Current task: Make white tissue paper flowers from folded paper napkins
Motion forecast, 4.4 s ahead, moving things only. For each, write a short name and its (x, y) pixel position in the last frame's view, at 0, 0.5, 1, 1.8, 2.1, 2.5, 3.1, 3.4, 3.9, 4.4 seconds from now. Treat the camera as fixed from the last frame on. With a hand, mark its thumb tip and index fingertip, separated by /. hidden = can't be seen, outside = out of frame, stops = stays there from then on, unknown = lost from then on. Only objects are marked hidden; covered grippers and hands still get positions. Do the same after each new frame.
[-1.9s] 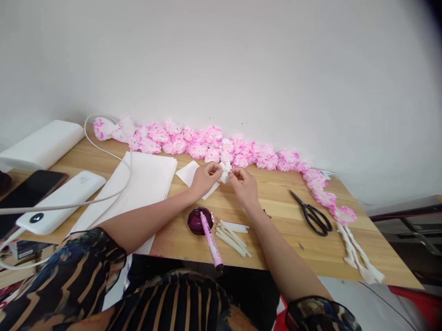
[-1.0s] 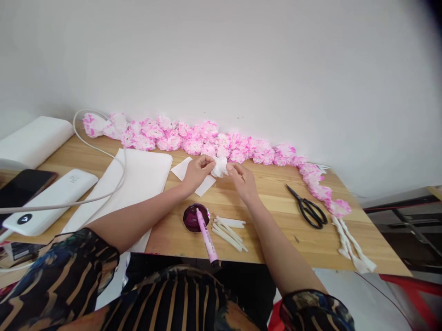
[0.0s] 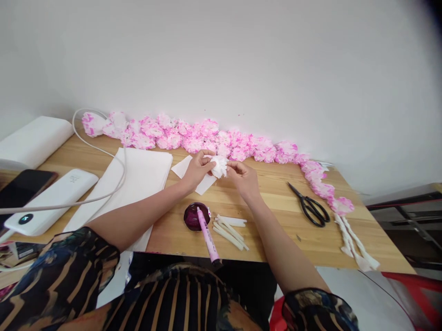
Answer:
left hand: (217, 164)/(214, 156) (222, 169)/(219, 157) (215, 164)/(213, 153) (217, 166)/(214, 154) (217, 165)/(215, 155) (217, 167)/(215, 157) (218, 169)/(215, 168) (226, 170)/(221, 171) (219, 165)/(216, 167) (223, 167)/(218, 169)
right hand: (226, 169)/(223, 167) (222, 169)/(221, 169) (225, 169)/(221, 171) (232, 164)/(228, 165) (227, 165)/(231, 154) (231, 166)/(230, 163) (225, 169)/(221, 172) (226, 168)/(222, 170) stops

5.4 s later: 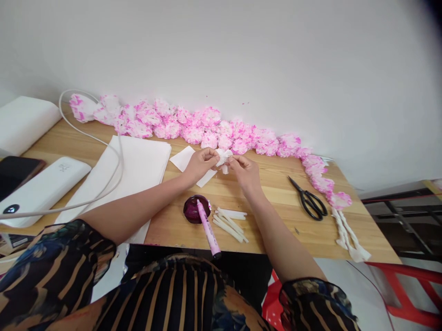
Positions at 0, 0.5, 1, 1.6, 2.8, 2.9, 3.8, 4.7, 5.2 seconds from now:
right hand: (229, 158)/(224, 162) (226, 161)/(221, 163) (228, 160)/(224, 160) (225, 160)/(221, 162) (229, 157)/(225, 157) (229, 157)/(226, 157) (230, 156)/(228, 157) (229, 157)/(227, 158) (234, 155)/(232, 156)

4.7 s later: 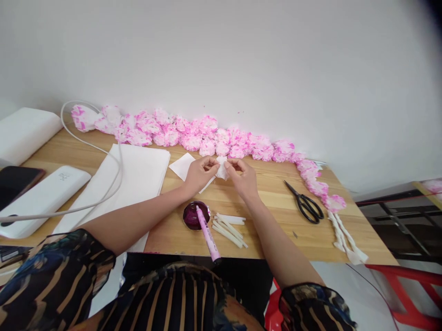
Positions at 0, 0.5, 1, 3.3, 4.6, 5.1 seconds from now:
white tissue paper flower: (222, 167) (221, 167) (224, 166) (230, 158) (229, 166) (226, 166)
right hand: (226, 164)/(224, 165) (231, 161)/(230, 163) (234, 160)/(232, 155) (233, 163)/(237, 157) (230, 165)/(236, 163) (229, 166)/(231, 163)

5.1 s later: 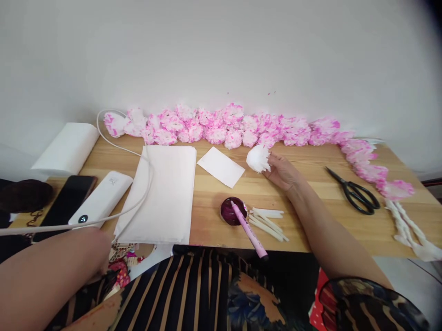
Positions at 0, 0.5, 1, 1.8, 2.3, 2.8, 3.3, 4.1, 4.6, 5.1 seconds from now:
white power bank with display: (101, 200) (101, 200) (101, 200) (113, 198) (124, 194) stops
right hand: (262, 158)/(264, 155) (262, 156)/(264, 151) (261, 156)/(264, 151) (262, 157)/(263, 153) (263, 157)/(263, 152) (268, 158)/(265, 153) (259, 160)/(262, 153) (261, 161)/(256, 156) (271, 159)/(265, 163) (256, 164)/(254, 157)

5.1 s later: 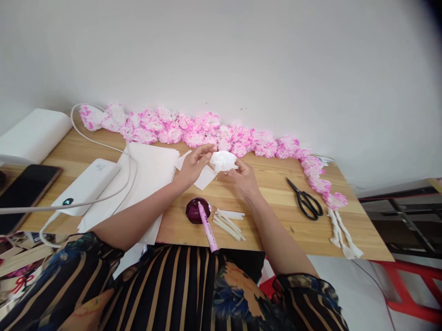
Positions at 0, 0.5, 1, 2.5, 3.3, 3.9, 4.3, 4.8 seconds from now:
left hand: (213, 154)/(215, 148) (217, 161)/(215, 168) (215, 153)/(216, 164) (215, 158)/(211, 163) (224, 171)/(228, 156) (215, 161)/(225, 148) (216, 163)/(217, 163) (216, 166)/(214, 166)
right hand: (223, 168)/(223, 162) (225, 170)/(222, 167) (223, 169)/(223, 171) (218, 168)/(219, 171) (225, 163)/(225, 171) (228, 160)/(227, 160) (226, 160)/(221, 163) (218, 169)/(218, 165)

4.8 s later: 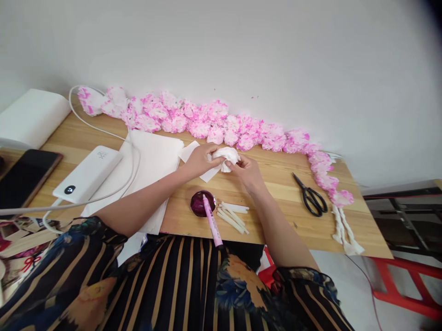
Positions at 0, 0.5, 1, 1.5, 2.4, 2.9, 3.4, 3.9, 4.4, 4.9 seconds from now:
left hand: (223, 158)/(220, 158) (227, 155)/(225, 146) (222, 155)/(221, 155) (225, 157)/(221, 156) (223, 155)/(221, 154) (226, 161)/(224, 158) (224, 159)/(222, 158) (222, 162)/(221, 164) (224, 162)/(223, 158) (223, 163)/(222, 164)
right hand: (224, 161)/(223, 157) (230, 156)/(230, 153) (237, 155)/(240, 145) (231, 156)/(234, 158) (228, 160)/(228, 157) (231, 158)/(229, 160) (229, 160)/(228, 159) (226, 160)/(224, 162) (226, 161)/(224, 163) (226, 159)/(225, 160)

